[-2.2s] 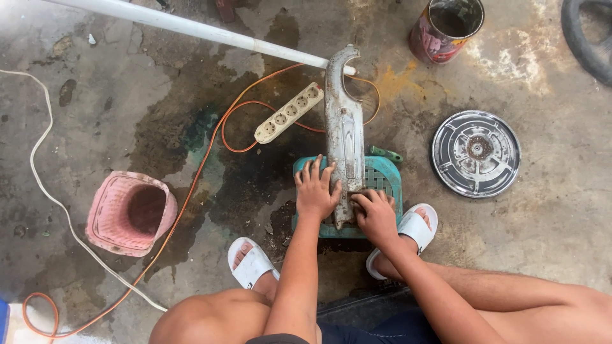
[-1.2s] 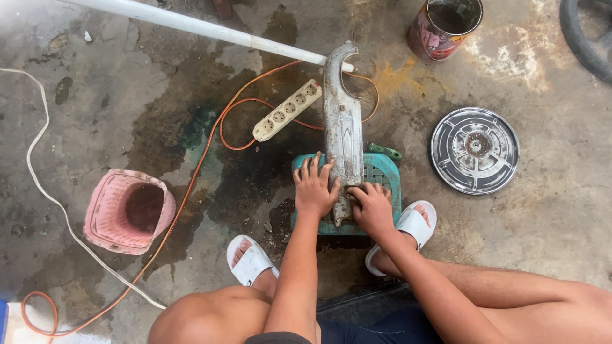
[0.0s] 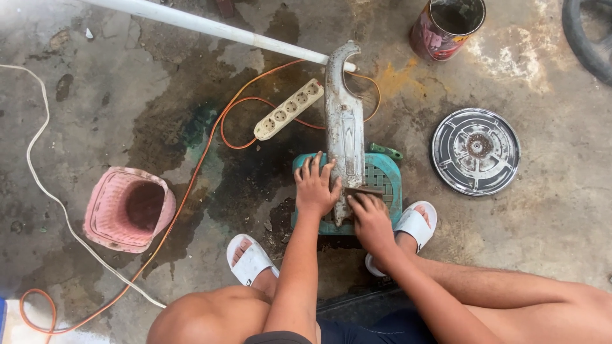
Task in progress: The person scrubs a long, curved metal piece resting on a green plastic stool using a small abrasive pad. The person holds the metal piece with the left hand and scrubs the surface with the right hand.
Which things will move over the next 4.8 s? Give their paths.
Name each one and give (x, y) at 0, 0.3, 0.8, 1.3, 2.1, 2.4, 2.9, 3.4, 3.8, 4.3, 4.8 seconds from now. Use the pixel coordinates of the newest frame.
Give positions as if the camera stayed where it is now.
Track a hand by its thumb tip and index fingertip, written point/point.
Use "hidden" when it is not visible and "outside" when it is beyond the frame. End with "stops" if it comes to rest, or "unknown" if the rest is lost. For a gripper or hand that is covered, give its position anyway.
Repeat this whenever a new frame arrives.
small brown abrasive pad: (364, 193) (366, 192) (375, 199) (373, 187) (356, 190) (356, 188) (355, 190) (352, 191) (351, 193) stops
right hand: (355, 212)/(347, 198) (360, 219)/(350, 194) (360, 219)/(355, 200) (371, 209)/(357, 187) (361, 203)/(354, 199) (362, 198)/(356, 196) (358, 201)/(358, 202) (358, 201)/(352, 198) (356, 201)/(356, 199) stops

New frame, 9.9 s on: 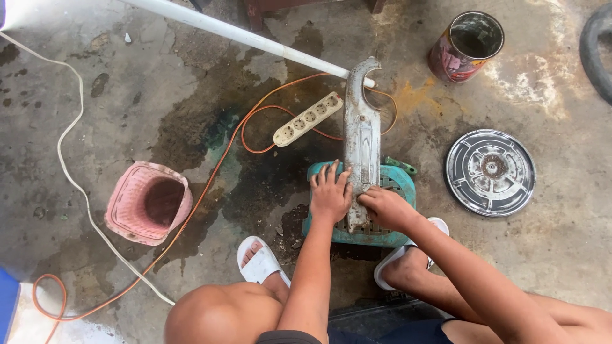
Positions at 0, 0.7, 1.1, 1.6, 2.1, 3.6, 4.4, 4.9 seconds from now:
small brown abrasive pad: (361, 199) (362, 199) (360, 199) (360, 199) (361, 197) (400, 188) (385, 206) (382, 204)
right hand: (368, 203)/(365, 204) (371, 206)/(366, 205) (370, 206)/(367, 206) (367, 205)/(366, 205) (368, 203)/(367, 203) (395, 196)/(392, 187) (375, 228)/(366, 205) (371, 227)/(364, 206)

